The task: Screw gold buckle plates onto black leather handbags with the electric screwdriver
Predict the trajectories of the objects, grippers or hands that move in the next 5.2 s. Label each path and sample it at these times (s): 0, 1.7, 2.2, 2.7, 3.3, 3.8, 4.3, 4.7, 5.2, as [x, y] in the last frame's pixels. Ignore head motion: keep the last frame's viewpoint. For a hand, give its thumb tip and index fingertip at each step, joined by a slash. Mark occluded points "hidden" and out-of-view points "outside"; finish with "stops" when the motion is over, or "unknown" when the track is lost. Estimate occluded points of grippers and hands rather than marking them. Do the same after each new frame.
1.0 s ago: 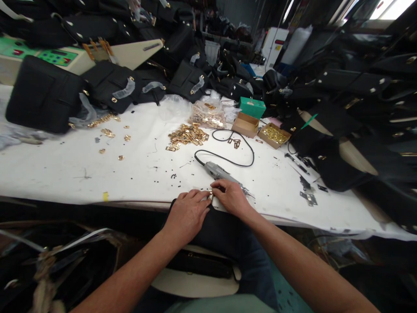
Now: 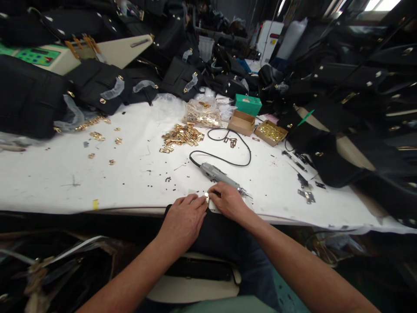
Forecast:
grey electric screwdriver: [218, 176] [296, 140] [301, 134] [303, 135] [244, 169] [236, 173] stops
right hand: [210, 194]/[207, 196] [290, 136]/[286, 140] [290, 130]/[290, 136] [293, 127]/[290, 135] [235, 164]/[231, 169] [224, 169]/[224, 174] [225, 170]/[224, 174] stops

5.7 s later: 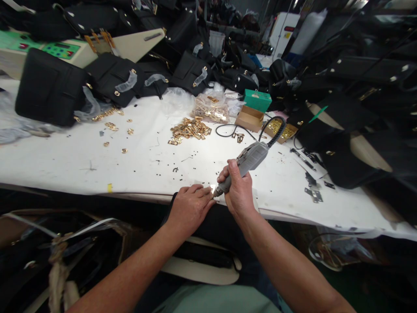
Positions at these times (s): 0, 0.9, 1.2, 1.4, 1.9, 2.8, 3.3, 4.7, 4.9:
grey electric screwdriver: [244, 165] [237, 155] [234, 155] [227, 155] [223, 157] [231, 153] [240, 159] [237, 165] [238, 165]
right hand: [231, 161]/[229, 166] [223, 152]/[221, 156] [217, 156]/[217, 158] [208, 158]/[210, 163] [204, 165]/[210, 173] [215, 154]/[216, 165] [228, 155]/[226, 166] [219, 164]/[220, 177] [220, 165]/[220, 179]

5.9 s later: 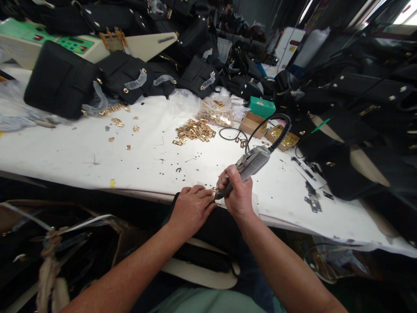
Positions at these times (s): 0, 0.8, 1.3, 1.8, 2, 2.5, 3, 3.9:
grey electric screwdriver: [246, 170] [245, 169] [248, 166] [240, 168] [240, 168] [245, 169] [222, 169] [232, 161]
left hand: [215, 204]/[217, 198] [215, 203]/[216, 198] [216, 204]/[217, 194] [214, 203]/[216, 182] [214, 203]/[215, 183] [215, 203]/[214, 186] [213, 201]/[214, 192] [216, 204]/[210, 202]
right hand: [229, 168]/[227, 180] [229, 168]/[228, 180] [232, 164]/[230, 174] [224, 166]/[222, 176] [223, 168]/[221, 179] [226, 169]/[225, 180] [204, 178]/[212, 185] [229, 172]/[234, 167]

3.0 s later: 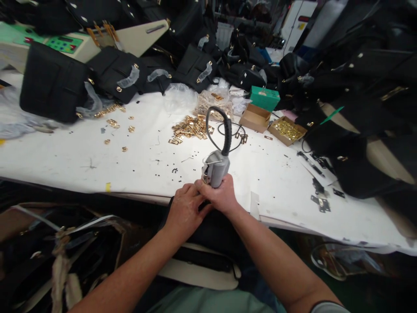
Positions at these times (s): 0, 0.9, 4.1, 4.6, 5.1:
grey electric screwdriver: [216, 171] [229, 162] hidden hidden [220, 185]
black leather handbag: [116, 75] [116, 75] [116, 75] [112, 71] [167, 154]
left hand: [210, 204]/[210, 194] [212, 207]/[206, 205] unknown
right hand: [196, 183]/[205, 189] [224, 174]/[231, 167] [121, 75]/[125, 80] [102, 33]/[103, 38] [190, 35]/[163, 50]

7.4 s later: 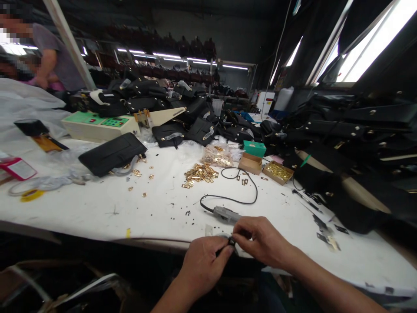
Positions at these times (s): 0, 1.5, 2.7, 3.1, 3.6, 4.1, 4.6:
black leather handbag: [225, 283] [218, 274] [233, 307] [230, 310] stops
left hand: [230, 247]/[228, 260] [214, 247]/[215, 252] [224, 243]/[225, 230] [224, 243]/[228, 234] [225, 244]/[229, 233] [224, 240]/[227, 231] [223, 240]/[227, 231]
right hand: [236, 235]/[237, 240] [186, 189]/[184, 189] [234, 238]/[224, 231] [229, 236]/[227, 234] [230, 242]/[222, 239] [233, 235]/[225, 233] [229, 242]/[223, 236]

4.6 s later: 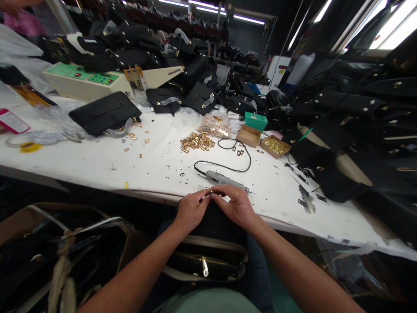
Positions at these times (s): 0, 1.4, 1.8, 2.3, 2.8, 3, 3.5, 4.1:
black leather handbag: [208, 239] [212, 231] [212, 229] [211, 245] [211, 241] [212, 242] [212, 241] [212, 233]
gold buckle plate: [211, 192] [218, 184] [219, 182] [213, 199] [214, 193] [216, 195] [217, 197] [216, 191]
left hand: [210, 196]/[215, 189] [217, 186]/[222, 184] [218, 184]/[222, 184] [212, 199]/[216, 206] [214, 195]/[219, 194] [215, 196]/[221, 197] [215, 197]/[220, 200] [210, 196]/[213, 193]
right hand: [214, 196]/[209, 191] [220, 186]/[216, 185] [222, 183]/[218, 184] [216, 199]/[213, 202] [218, 194]/[213, 194] [220, 196]/[215, 196] [220, 197]/[216, 198] [220, 189]/[215, 188]

